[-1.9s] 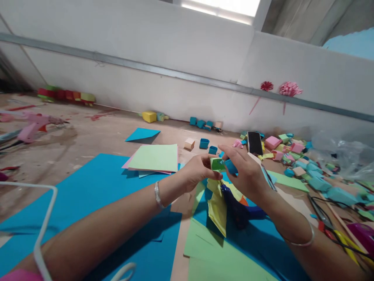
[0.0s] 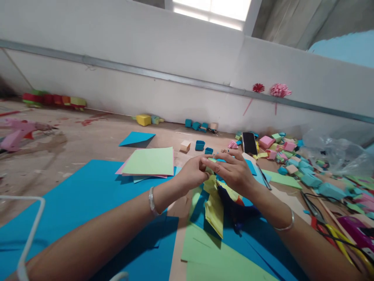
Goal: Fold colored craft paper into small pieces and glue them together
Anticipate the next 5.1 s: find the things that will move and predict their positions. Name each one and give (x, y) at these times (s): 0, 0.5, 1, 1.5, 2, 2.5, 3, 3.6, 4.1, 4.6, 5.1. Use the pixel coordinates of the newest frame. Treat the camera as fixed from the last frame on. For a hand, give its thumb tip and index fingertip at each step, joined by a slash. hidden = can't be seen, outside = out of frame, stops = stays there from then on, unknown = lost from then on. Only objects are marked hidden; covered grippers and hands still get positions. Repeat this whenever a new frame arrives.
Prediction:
light green paper box: (210, 165) (213, 161) (213, 163) (213, 162) (214, 163) (216, 167) (218, 164) (215, 162) (220, 167) hidden hidden
blue folded paper box: hidden hidden hidden hidden hidden (229, 175) (234, 160) (229, 166) (231, 167) hidden hidden
left hand: (210, 178)/(221, 161) (207, 174)/(218, 158) (208, 174)/(219, 157) (209, 174)/(218, 157) (219, 180)/(224, 156) (222, 180)/(228, 161) (224, 176)/(221, 161) (219, 174)/(224, 155) (222, 166)/(222, 161) (226, 175)/(223, 172) (226, 183)/(224, 177)
right hand: (217, 166)/(202, 160) (218, 166)/(202, 160) (219, 164)/(203, 160) (221, 164)/(205, 161) (221, 163)/(209, 160) (226, 167)/(212, 166) (229, 164)/(221, 145) (228, 165)/(215, 154) (228, 160)/(221, 157) (221, 168)/(214, 169) (221, 171)/(218, 172)

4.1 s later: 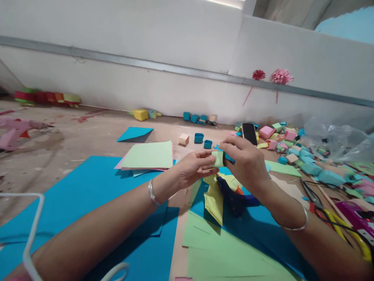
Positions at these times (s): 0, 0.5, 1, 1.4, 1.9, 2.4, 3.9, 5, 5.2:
light green paper box: (218, 158) hidden hidden hidden (215, 154) (211, 155) (205, 153) (205, 186) (208, 191)
blue folded paper box: (228, 158) hidden hidden hidden (228, 160) (221, 153) (211, 153) (205, 189) (207, 195)
dark blue glue gun: (235, 199) (235, 199) (235, 199) (235, 199) (235, 199) (235, 199) (235, 199) (234, 197) (252, 191)
left hand: (220, 157)/(220, 153) (224, 166)/(221, 163) (224, 173)/(222, 168) (222, 171)/(220, 165) (212, 150)/(215, 151) (224, 165)/(225, 152) (215, 153)/(213, 144) (202, 196)/(216, 187) (202, 200)/(217, 191)
right hand: (225, 151)/(219, 148) (219, 159)/(212, 160) (219, 162)/(216, 164) (223, 163)/(209, 160) (233, 168)/(224, 137) (231, 155)/(219, 147) (219, 156)/(210, 148) (259, 200)/(237, 182) (274, 203)/(255, 181)

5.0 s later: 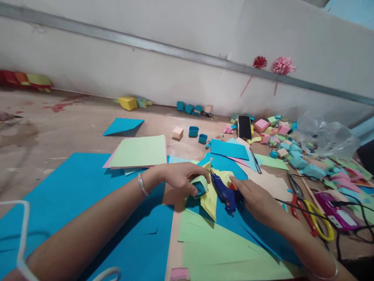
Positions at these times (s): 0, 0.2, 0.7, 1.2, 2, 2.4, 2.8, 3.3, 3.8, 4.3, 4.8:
light green paper box: (199, 186) (203, 190) (201, 154) (199, 149) (199, 152) (200, 153) (201, 155) (201, 156) stops
blue folded paper box: (199, 189) (202, 194) (200, 156) (202, 147) (202, 151) (203, 154) (204, 155) (204, 156) stops
dark blue glue gun: (226, 193) (244, 187) (253, 156) (237, 153) (234, 165) (232, 168) (233, 169) (233, 169) (231, 172) (233, 172) (236, 170)
left hand: (197, 197)/(211, 186) (197, 200)/(211, 189) (205, 160)/(214, 146) (206, 158)/(206, 143) (198, 159)/(203, 144) (195, 161)/(206, 146) (194, 162)/(207, 147) (198, 163)/(207, 151) stops
right hand: (249, 195)/(230, 178) (263, 198)/(247, 178) (257, 173)/(253, 175) (241, 163)/(237, 168) (239, 182)/(232, 175) (238, 184)/(230, 178) (238, 183)/(230, 180) (238, 182)/(231, 181) (238, 183)/(231, 184) (239, 185)/(232, 184) (241, 183)/(235, 180)

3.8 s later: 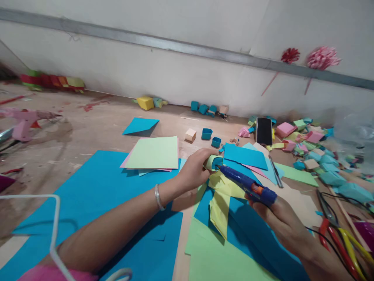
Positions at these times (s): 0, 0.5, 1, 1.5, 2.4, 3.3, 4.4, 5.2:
light green paper box: (214, 163) (214, 164) (215, 165) (196, 138) (194, 138) (204, 150) (204, 151) (205, 154)
blue folded paper box: (217, 163) (217, 164) (218, 166) (197, 135) (199, 136) (208, 150) (208, 150) (211, 153)
dark blue glue gun: (248, 185) (249, 185) (253, 183) (237, 203) stops
left hand: (210, 170)/(221, 157) (210, 171)/(221, 158) (211, 172)/(223, 159) (205, 146)/(200, 135) (199, 147)/(200, 130) (208, 160)/(212, 143) (209, 160)/(213, 143) (208, 162)/(215, 146)
right hand: (255, 200)/(247, 198) (257, 202)/(248, 199) (259, 200)/(251, 195) (261, 208)/(240, 194) (230, 135)/(232, 131) (214, 142)/(213, 142) (211, 146)/(214, 145) (210, 155)/(209, 144)

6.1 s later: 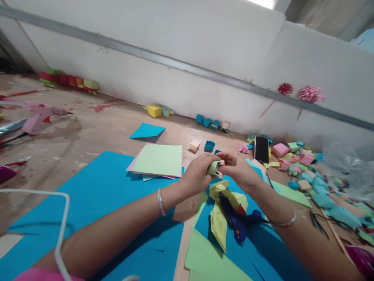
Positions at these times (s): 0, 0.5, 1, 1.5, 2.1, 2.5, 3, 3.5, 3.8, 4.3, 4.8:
light green paper box: (214, 168) (214, 167) (214, 166) (213, 164) (215, 160) (214, 161) (215, 163) (214, 164) (213, 163) (215, 162) (216, 160)
left hand: (212, 174)/(222, 162) (212, 174)/(223, 162) (212, 173)/(222, 159) (208, 164)/(220, 162) (214, 169)/(218, 154) (209, 167)/(217, 154) (213, 171)/(219, 158) (211, 170)/(216, 156) (209, 179)/(207, 159) (212, 172)/(211, 158) (211, 168)/(211, 151)
right hand: (217, 168)/(215, 158) (218, 168)/(216, 158) (219, 168)/(215, 157) (214, 171)/(214, 152) (217, 165)/(216, 154) (218, 160)/(216, 155) (219, 158)/(217, 158) (214, 171)/(211, 158) (214, 166)/(211, 160) (218, 167)/(214, 154) (218, 167)/(215, 152)

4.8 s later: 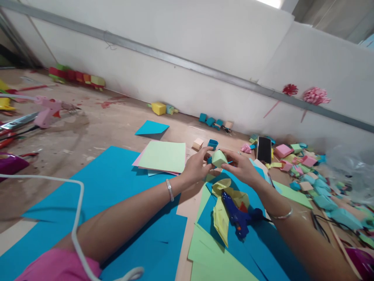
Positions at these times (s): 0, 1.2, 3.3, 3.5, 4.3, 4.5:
light green paper box: (219, 158) (219, 158) hidden (239, 129) stops
left hand: (214, 165)/(214, 149) (216, 165)/(213, 154) (208, 168)/(214, 163) (209, 168)/(214, 163) (216, 175)/(220, 173) (221, 185)/(221, 177)

